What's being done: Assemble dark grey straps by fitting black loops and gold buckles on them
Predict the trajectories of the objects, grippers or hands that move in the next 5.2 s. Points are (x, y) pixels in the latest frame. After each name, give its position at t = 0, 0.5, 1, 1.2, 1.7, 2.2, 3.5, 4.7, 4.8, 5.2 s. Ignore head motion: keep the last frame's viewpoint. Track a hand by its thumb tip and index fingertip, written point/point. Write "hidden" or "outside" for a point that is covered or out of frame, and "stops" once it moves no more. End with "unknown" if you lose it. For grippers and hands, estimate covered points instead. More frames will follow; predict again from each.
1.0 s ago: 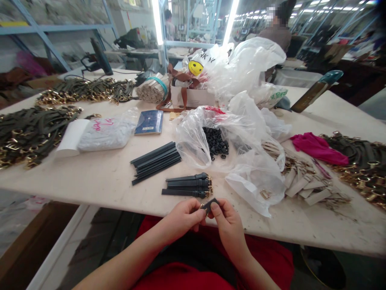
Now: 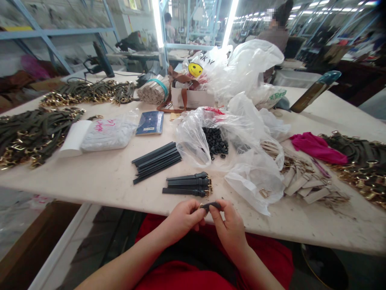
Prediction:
dark grey strap: (210, 206) (207, 201) (204, 198) (204, 197) (201, 194) (203, 199) (196, 191) (208, 201) (208, 201) (204, 198)
gold buckle: (202, 206) (198, 203) (198, 197) (197, 198) hidden hidden hidden hidden hidden hidden
small black loop: hidden hidden hidden hidden hidden hidden (214, 173) (213, 199) (212, 200) (209, 195)
left hand: (208, 211)/(202, 219) (205, 207)/(196, 214) (199, 199)/(196, 208) (202, 204)/(194, 209) (201, 196)/(200, 197) (202, 200)/(202, 201) (197, 191)/(194, 195) (210, 202)/(207, 207) (209, 203)/(206, 208) (205, 202)/(204, 205)
right hand: (211, 208)/(212, 207) (203, 202)/(206, 202) (204, 199)/(204, 198) (202, 199)/(204, 197) (217, 158)/(214, 157) (213, 159)/(210, 160) (214, 176)/(212, 174) (219, 199)/(212, 195) (217, 200)/(211, 197) (216, 192)/(207, 190)

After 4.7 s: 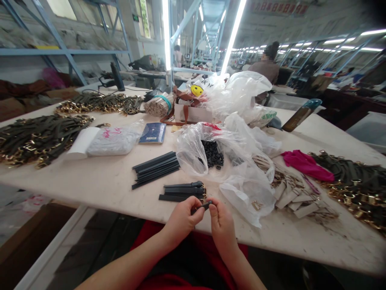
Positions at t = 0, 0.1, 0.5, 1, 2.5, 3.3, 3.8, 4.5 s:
dark grey strap: (202, 207) (202, 207) (199, 205) (190, 202) (193, 202) (187, 209) (184, 215) (192, 218)
gold buckle: hidden hidden hidden hidden hidden (188, 207) (196, 213) (204, 213)
small black loop: (207, 205) (206, 206) (203, 202) (194, 199) (194, 202) (185, 207) (187, 213) (194, 218)
left hand: (204, 208)/(200, 213) (203, 209)/(200, 214) (199, 208)/(198, 212) (193, 202)/(191, 208) (191, 206)/(197, 209) (187, 211)/(188, 197) (189, 217)/(186, 215) (191, 222)/(192, 220)
right hand: (212, 206)/(206, 202) (210, 207)/(205, 204) (210, 199)/(201, 197) (198, 197)/(195, 195) (199, 197)/(195, 196) (192, 206)/(189, 204) (189, 214)/(197, 221) (197, 213)/(195, 216)

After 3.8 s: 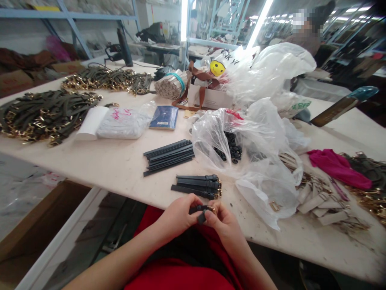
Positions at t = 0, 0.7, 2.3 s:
dark grey strap: (201, 210) (209, 214) (207, 219)
gold buckle: (214, 210) (222, 210) (223, 221)
small black loop: (204, 209) (211, 214) (207, 220)
left hand: (206, 213)/(201, 209) (209, 219)/(208, 215) (205, 226)/(201, 232)
right hand: (208, 212)/(215, 218) (214, 209)/(211, 211) (211, 217)/(211, 216)

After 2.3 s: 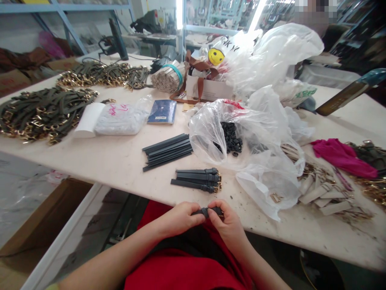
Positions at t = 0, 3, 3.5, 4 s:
dark grey strap: (205, 212) hidden hidden (210, 182)

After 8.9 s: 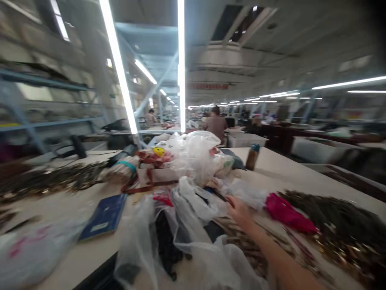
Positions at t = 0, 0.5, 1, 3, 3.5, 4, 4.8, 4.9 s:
clear plastic bag of black loops: (157, 242) (157, 242) (145, 258) (139, 272) stops
black smartphone: hidden hidden hidden hidden (235, 235) outside outside outside
right hand: (226, 203)/(223, 198) (189, 253)/(189, 229) outside unknown

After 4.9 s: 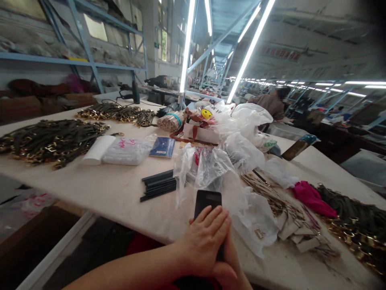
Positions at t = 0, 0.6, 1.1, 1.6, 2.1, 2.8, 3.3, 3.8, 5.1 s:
black smartphone: (208, 226) (217, 221) (219, 225) (219, 228) (229, 223) (236, 224) (231, 226) (238, 221) (235, 222)
left hand: (239, 275)/(235, 221) (217, 289)/(220, 281) (213, 265)/(213, 255) (224, 257)/(218, 239) (230, 257)/(224, 237) (239, 288)/(233, 276) (230, 234)/(225, 222) (236, 286)/(238, 285) (220, 267)/(220, 266)
right hand: (219, 235)/(207, 213) (229, 213)/(209, 208) (232, 219)/(209, 215) (235, 240)/(229, 222) (248, 223)/(221, 214) (256, 221)/(225, 212) (252, 222)/(226, 212) (259, 218)/(227, 210) (256, 220)/(225, 209)

